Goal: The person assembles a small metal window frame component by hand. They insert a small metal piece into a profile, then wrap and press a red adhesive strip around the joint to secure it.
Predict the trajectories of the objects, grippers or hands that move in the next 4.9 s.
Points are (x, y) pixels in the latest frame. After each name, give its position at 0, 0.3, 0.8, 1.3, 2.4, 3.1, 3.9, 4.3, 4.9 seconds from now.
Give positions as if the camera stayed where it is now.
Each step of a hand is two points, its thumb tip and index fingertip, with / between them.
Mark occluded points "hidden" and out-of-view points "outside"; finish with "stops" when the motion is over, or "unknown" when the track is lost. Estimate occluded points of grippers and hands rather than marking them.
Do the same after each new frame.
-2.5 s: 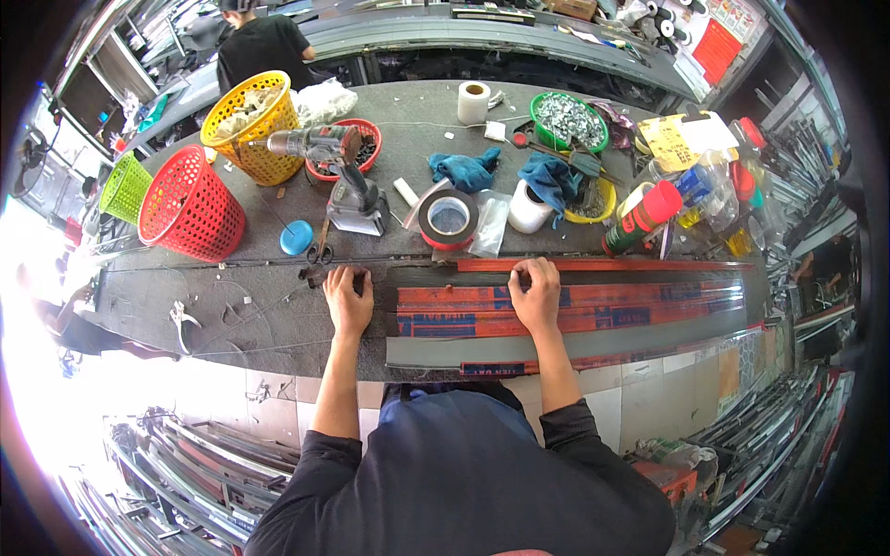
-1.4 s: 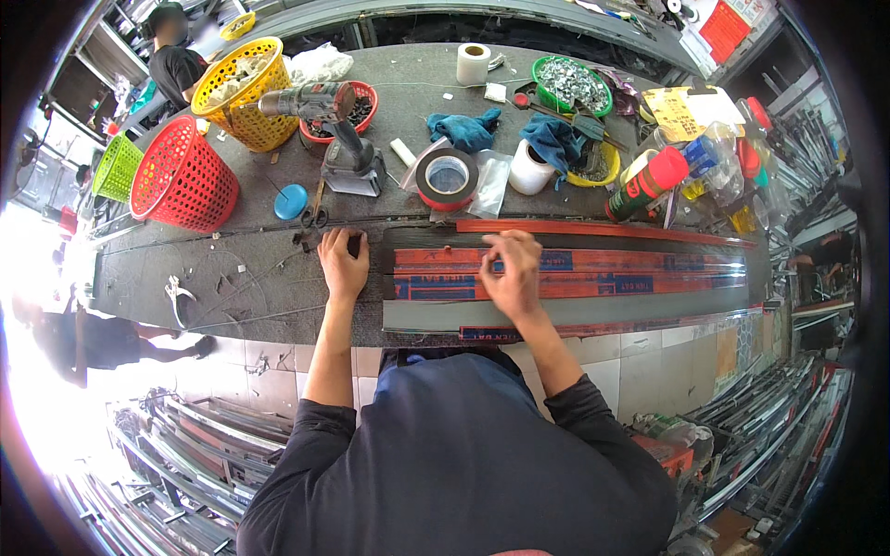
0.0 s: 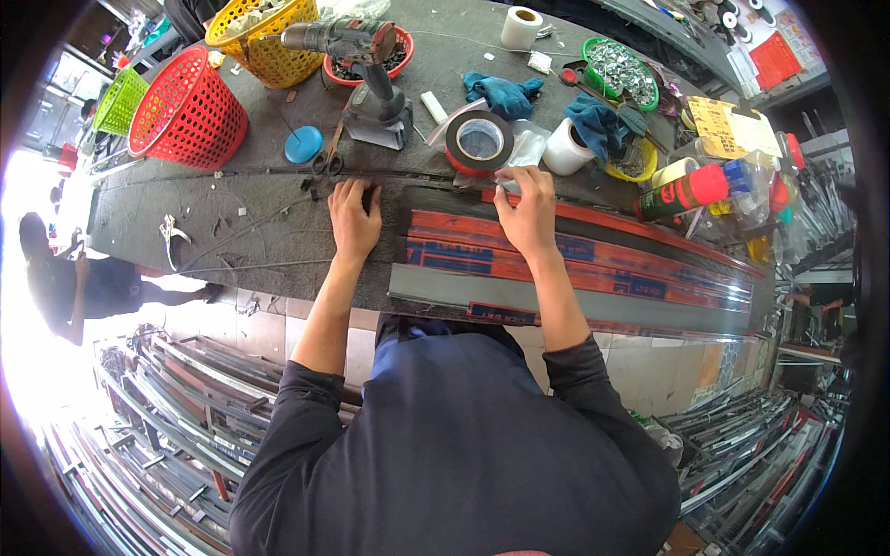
small metal piece with cord: (466, 182) (462, 182) (461, 186) (470, 183) (513, 185) (484, 184) (472, 192) stops
left hand: (377, 190)/(371, 187) (377, 189)/(372, 184) (390, 196)/(388, 186) (375, 195)/(373, 189) (276, 222)/(268, 207) (209, 190)/(205, 189) (222, 221)/(217, 214) (393, 207)/(392, 182) (453, 194)/(463, 186)
right hand: (499, 192)/(499, 177) (471, 190)/(470, 182) (467, 194)/(465, 187) (468, 189)/(472, 183) (530, 178)/(525, 176) (482, 192)/(482, 180) (469, 200)/(468, 189) (473, 201)/(473, 188) (476, 196)/(475, 183)

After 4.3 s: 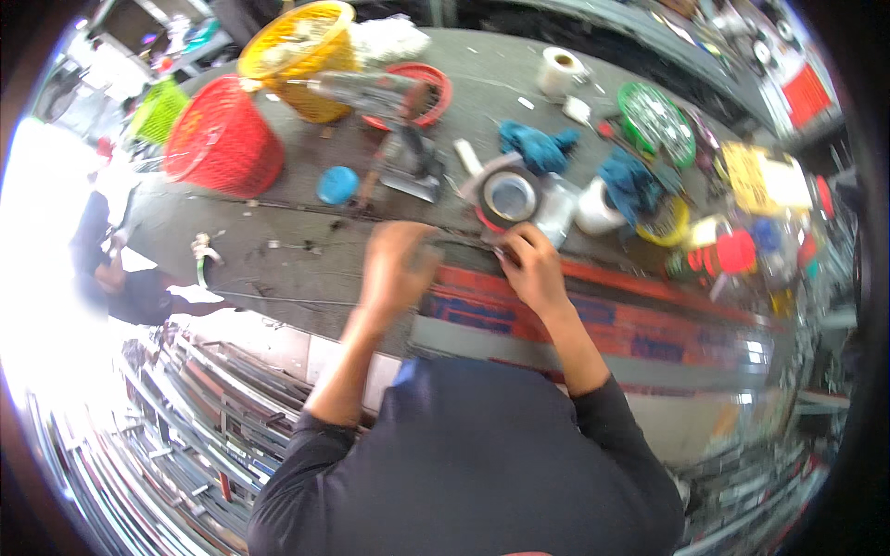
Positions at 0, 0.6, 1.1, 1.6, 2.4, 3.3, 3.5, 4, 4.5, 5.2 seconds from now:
left hand: (422, 257)/(422, 232) (482, 247)/(492, 239) (484, 246)/(486, 238) (484, 245)/(487, 236) (488, 246)/(488, 239) (484, 251)/(488, 244) (481, 256)/(484, 250) (484, 260)/(488, 253) (490, 267)/(498, 257) (491, 254)/(493, 246)
right hand: (501, 256)/(502, 244) (504, 251)/(504, 239) (502, 252)/(501, 238) (507, 245)/(505, 235) (501, 252)/(506, 241) (522, 264)/(525, 247) (524, 264)/(525, 247) (528, 254)/(527, 241) (533, 253)/(521, 237) (523, 254)/(526, 233)

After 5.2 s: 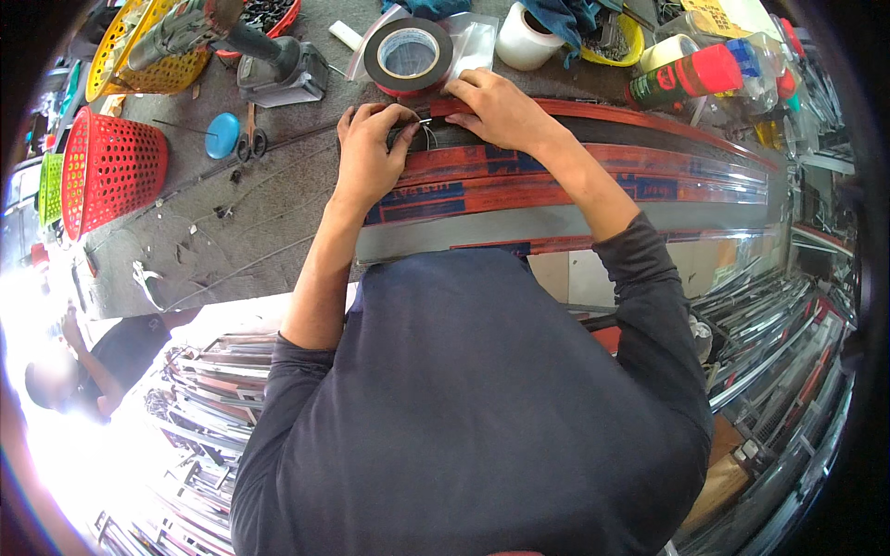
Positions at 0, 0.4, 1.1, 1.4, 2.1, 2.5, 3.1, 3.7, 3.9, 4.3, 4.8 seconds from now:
narrow red aluminium profile: (606, 114) (608, 112) (591, 107) (586, 105) (585, 106) (587, 105) (586, 109) (590, 110) (597, 109) stops
dark pleated mesh screen: (584, 132) (581, 130) (588, 127) (585, 125) (578, 123) (577, 122) (581, 129) (594, 128) (616, 129) (629, 132) (628, 133)
left hand: (412, 130)/(412, 119) (406, 121)/(406, 108) (413, 116)/(410, 104) (412, 115)/(409, 99) (417, 116)/(410, 102) (410, 117)/(402, 109) (414, 111)/(403, 101) (415, 118)/(416, 104) (411, 117)/(419, 101) (415, 119)/(417, 104) (404, 124)/(421, 103)

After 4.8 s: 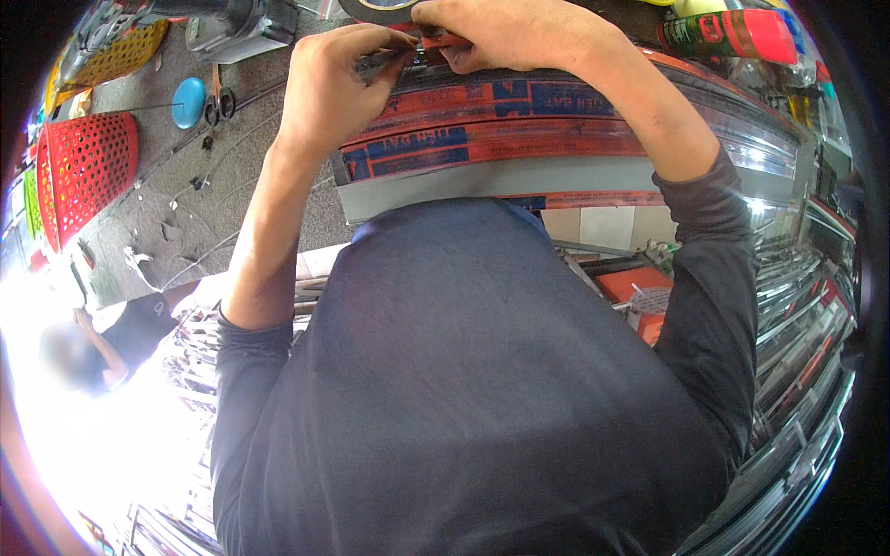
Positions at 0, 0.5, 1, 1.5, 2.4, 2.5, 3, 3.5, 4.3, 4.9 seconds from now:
narrow red aluminium profile: (640, 53) (641, 55) (621, 53) (620, 53) (625, 54) (628, 54) (628, 55) (628, 54) stops
dark pleated mesh screen: (662, 81) (663, 82) (619, 72) (612, 71) (624, 74) (632, 75) (628, 74) (615, 70) (589, 63) (599, 63)
left hand: (390, 62)/(409, 35) (403, 61)/(410, 38) (405, 57)/(404, 46) (406, 59)/(396, 46) (405, 63)/(403, 49) (403, 58)/(400, 47) (410, 61)/(407, 48) (390, 62)/(387, 48) (352, 68)/(354, 52) (355, 70)/(361, 55)
right hand: (458, 53)/(453, 34) (448, 53)/(441, 34) (431, 60)/(432, 41) (439, 57)/(454, 45) (451, 62)/(447, 48) (451, 58)/(450, 45) (445, 58)/(448, 45) (441, 61)/(438, 36) (423, 58)/(418, 18) (432, 51)/(424, 26)

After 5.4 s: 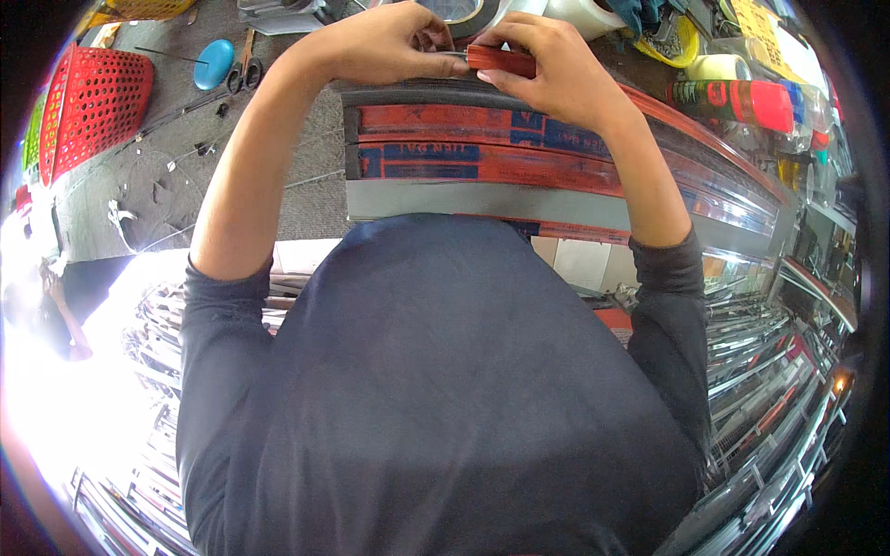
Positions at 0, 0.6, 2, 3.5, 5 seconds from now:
narrow red aluminium profile: (654, 108) (654, 108) (668, 126) (657, 107) (614, 106)
dark pleated mesh screen: (626, 122) (626, 121) (641, 132) (621, 118) (534, 80)
left hand: (450, 68)/(434, 45) (467, 52)/(447, 58) (470, 89)/(469, 57) (447, 63)/(443, 45) (439, 121)/(454, 85)
right hand: (480, 67)/(475, 39) (490, 73)/(489, 44) (494, 74)/(488, 53) (483, 82)/(484, 45) (536, 132)/(539, 111)

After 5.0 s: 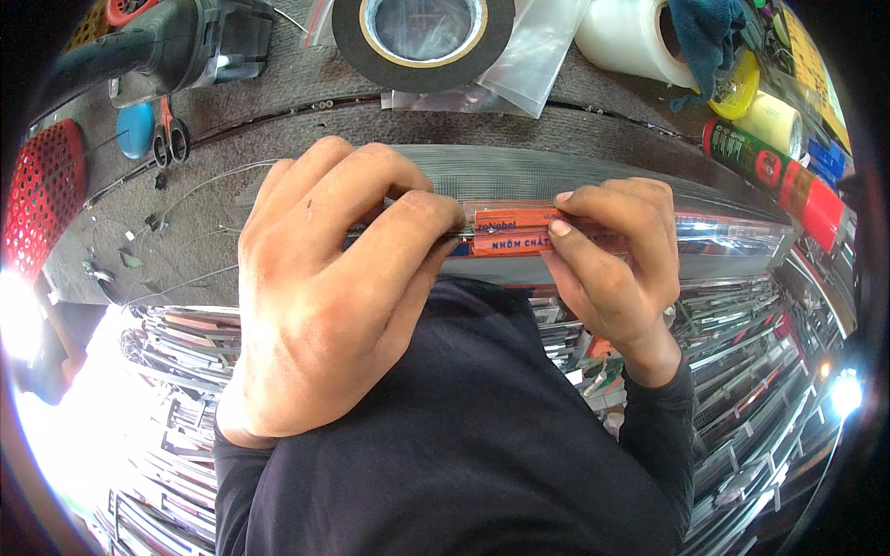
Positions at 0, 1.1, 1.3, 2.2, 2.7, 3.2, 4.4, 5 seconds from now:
left hand: (420, 249)/(438, 217) (418, 264)/(439, 227) (423, 268)/(443, 232) (427, 273)/(436, 242) (428, 293)/(429, 257) (444, 295)/(436, 261) (416, 289)/(422, 258) (414, 279)/(423, 259)
right hand: (545, 240)/(554, 231) (553, 253)/(555, 244) (553, 251)/(557, 244) (548, 263)/(548, 255) (549, 266)/(550, 262) (546, 277)/(543, 267) (544, 270)/(541, 265) (537, 270)/(532, 259)

